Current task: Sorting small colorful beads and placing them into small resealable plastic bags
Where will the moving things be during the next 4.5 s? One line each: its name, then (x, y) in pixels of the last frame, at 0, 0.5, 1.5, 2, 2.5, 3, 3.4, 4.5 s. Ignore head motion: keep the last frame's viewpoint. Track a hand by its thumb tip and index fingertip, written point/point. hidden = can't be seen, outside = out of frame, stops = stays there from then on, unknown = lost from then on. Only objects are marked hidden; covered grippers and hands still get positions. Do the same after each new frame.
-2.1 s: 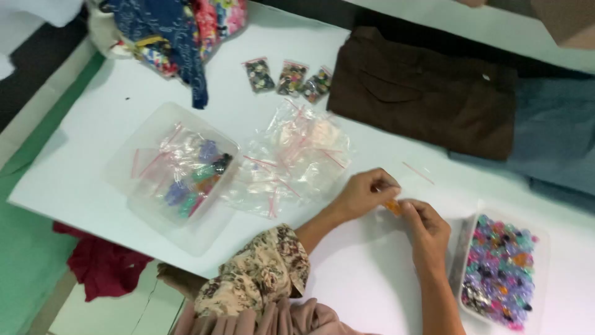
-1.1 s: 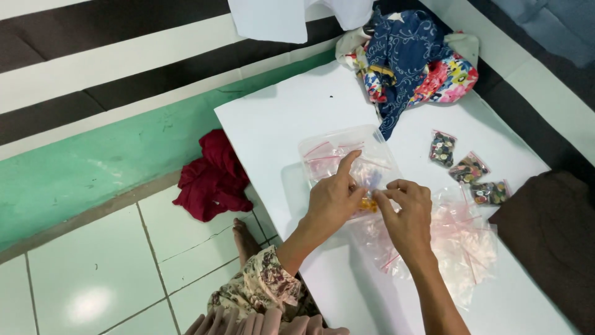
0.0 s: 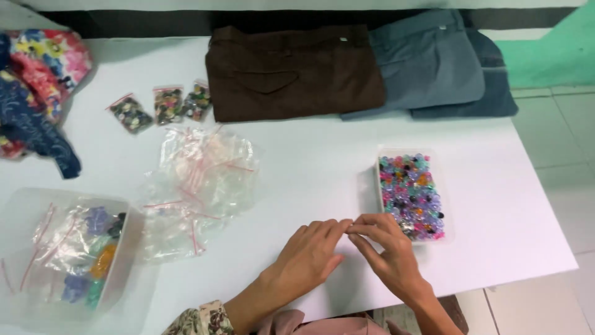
black bead: hidden hidden hidden (337, 187) (319, 189) stops
left hand: (340, 258)/(349, 223) (401, 203)/(405, 199) (409, 211)/(407, 201) (319, 193)/(314, 188) (311, 194)/(305, 187) (325, 183)/(322, 174) (426, 207)/(430, 197) (411, 208)/(407, 198)
right hand: (352, 238)/(348, 227) (432, 220)/(432, 207) (426, 203)/(428, 193) (340, 190)/(336, 181) (322, 191)/(318, 183) (340, 206)/(338, 192) (462, 222)/(462, 212) (433, 218)/(435, 211)

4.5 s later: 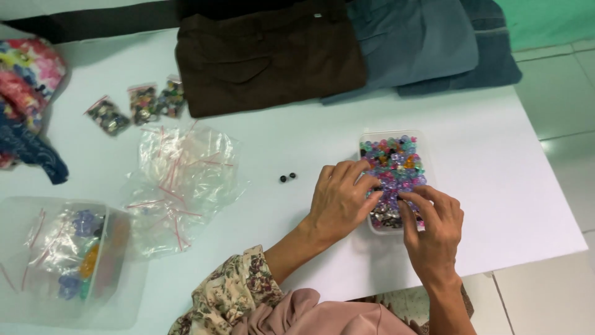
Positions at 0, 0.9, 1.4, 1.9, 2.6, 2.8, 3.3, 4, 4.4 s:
black bead: (401, 197) (293, 193) stops
black bead: hidden hidden hidden hidden hidden (327, 185) (282, 215) hidden hidden
black bead: hidden hidden hidden hidden hidden (351, 188) (293, 215) hidden hidden
left hand: (379, 193)/(374, 183) (285, 199)/(280, 192) (343, 163)/(341, 160) (362, 153)/(364, 147) (365, 166)/(360, 162) (328, 190)/(324, 182) (285, 219)/(281, 213) (292, 211)/(290, 206) (351, 181)/(351, 175)
right hand: (401, 202)/(402, 195) (293, 197)/(289, 189) (360, 180)/(356, 172) (384, 165)/(381, 161) (378, 170)/(383, 164) (354, 191)/(357, 183) (299, 218)/(298, 210) (307, 220)/(300, 213) (387, 194)/(381, 187)

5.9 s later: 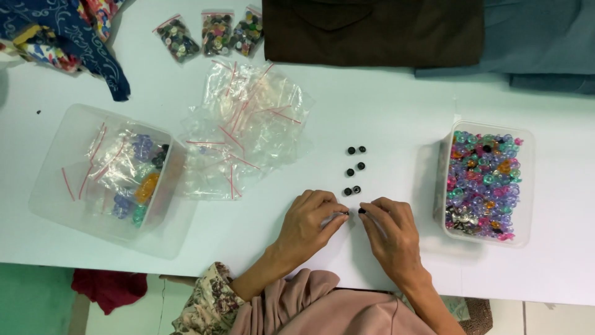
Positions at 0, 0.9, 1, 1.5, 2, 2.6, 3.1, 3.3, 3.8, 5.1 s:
black bead: hidden hidden hidden hidden hidden hidden (412, 170) (359, 207) (343, 229) (342, 229)
black bead: hidden hidden hidden hidden hidden hidden (465, 180) (401, 214) (354, 231) (352, 232)
left hand: (345, 216)/(346, 209) (385, 191)/(389, 184) (420, 182)/(425, 173) (478, 142)/(482, 144) (485, 138)/(485, 143) (483, 139)/(489, 146) (409, 177)/(407, 172) (356, 210)/(354, 205) (335, 225)/(336, 224) (332, 215)/(328, 215)
right hand: (364, 215)/(363, 204) (406, 218)/(403, 207) (445, 204)/(446, 192) (512, 146)/(506, 141) (511, 145)/(507, 147) (514, 144)/(516, 141) (467, 188)/(478, 183) (407, 223)/(413, 216) (359, 233)/(359, 229) (354, 220)/(354, 218)

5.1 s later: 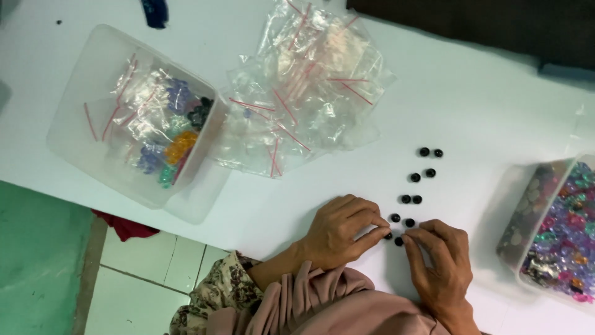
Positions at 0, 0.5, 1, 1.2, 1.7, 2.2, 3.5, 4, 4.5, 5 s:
small clear zip bag with red seal: hidden (287, 161) (296, 181) (308, 203) (317, 214) (417, 190) (411, 187) (406, 193) (405, 199) (400, 207)
left hand: (389, 226)/(383, 225) (262, 173)/(261, 168) (259, 172)/(256, 163) (259, 172)/(259, 164) (262, 180)/(269, 170) (404, 186)/(409, 179) (415, 221)/(431, 173) (412, 219)/(429, 178) (404, 219)/(419, 179) (397, 228)/(418, 192)
right hand: (408, 233)/(411, 233) (333, 184)/(327, 174) (308, 215)/(303, 200) (325, 229)/(315, 219) (324, 227)/(316, 223) (428, 199)/(423, 185) (417, 205)/(418, 205) (423, 203)/(428, 204) (421, 240)/(426, 234) (390, 239)/(393, 232)

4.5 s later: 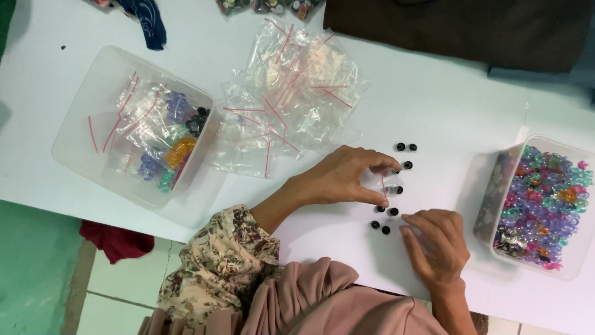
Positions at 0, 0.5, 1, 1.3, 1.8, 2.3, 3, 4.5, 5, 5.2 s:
small clear zip bag with red seal: (384, 186) (381, 194) (383, 206) (384, 214) (385, 213) (378, 187) (383, 200) (385, 163) (386, 169) (387, 169)
black bead: (407, 165) (407, 165) (407, 165) (407, 165) (407, 165) (407, 165) (407, 165) hidden (423, 172) hidden
black bead: (380, 208) hidden hidden hidden hidden hidden (401, 201) hidden hidden hidden
black bead: (393, 211) (393, 211) (393, 211) (393, 211) (393, 211) (399, 209) (408, 205) hidden hidden hidden
black bead: (375, 224) (373, 226) (397, 226) (400, 220) hidden hidden hidden hidden hidden hidden
black bead: (386, 230) (394, 229) (403, 229) (405, 222) hidden hidden hidden hidden hidden hidden
left hand: (386, 206)/(396, 171) (381, 215)/(397, 183) (380, 227)/(399, 195) (381, 236)/(403, 205) (380, 232)/(404, 205) (377, 211)/(400, 177) (385, 220)/(404, 194) (397, 184)/(408, 139) (400, 190)/(412, 147) (400, 189)/(413, 147)
right hand: (403, 225)/(407, 219) (376, 230)/(378, 222) (398, 229)/(406, 222) (404, 222)/(410, 217) (409, 219)/(414, 212) (381, 214)/(385, 205) (403, 208)/(410, 196) (397, 175)/(399, 168) (421, 172)/(429, 160) (417, 175)/(425, 159)

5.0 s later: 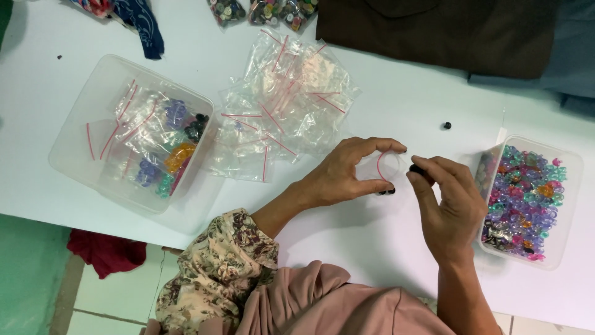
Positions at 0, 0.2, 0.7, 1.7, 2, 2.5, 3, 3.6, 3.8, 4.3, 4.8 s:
small clear zip bag with red seal: (381, 167) (381, 166) (382, 166) (383, 169) (381, 164) (379, 164) (379, 167) (380, 169) (381, 170) (381, 167) (410, 156)
black bead: (398, 147) (398, 147) (398, 147) (398, 147) (398, 147) (413, 153) hidden hidden hidden hidden hidden
black bead: (447, 126) (447, 126) (447, 126) (447, 126) (447, 126) (447, 126) (447, 126) (440, 140) (420, 159) hidden hidden
left hand: (394, 187)/(404, 145) (394, 186)/(405, 146) (392, 186)/(403, 147) (393, 191)/(405, 151) (391, 188)/(402, 146) (390, 185)/(399, 144) (390, 187)/(400, 146) (391, 189)/(400, 148) (391, 191)/(400, 147) (371, 150)/(400, 143) (373, 153)/(398, 135)
right hand: (413, 170)/(419, 158) (410, 172)/(416, 156) (387, 197)/(393, 182) (420, 169)/(424, 155) (403, 157)/(411, 137) (411, 156)/(412, 145) (443, 141)/(446, 127) (440, 145)/(442, 131) (422, 164)/(429, 154) (405, 164)/(414, 134) (409, 167)/(410, 161)

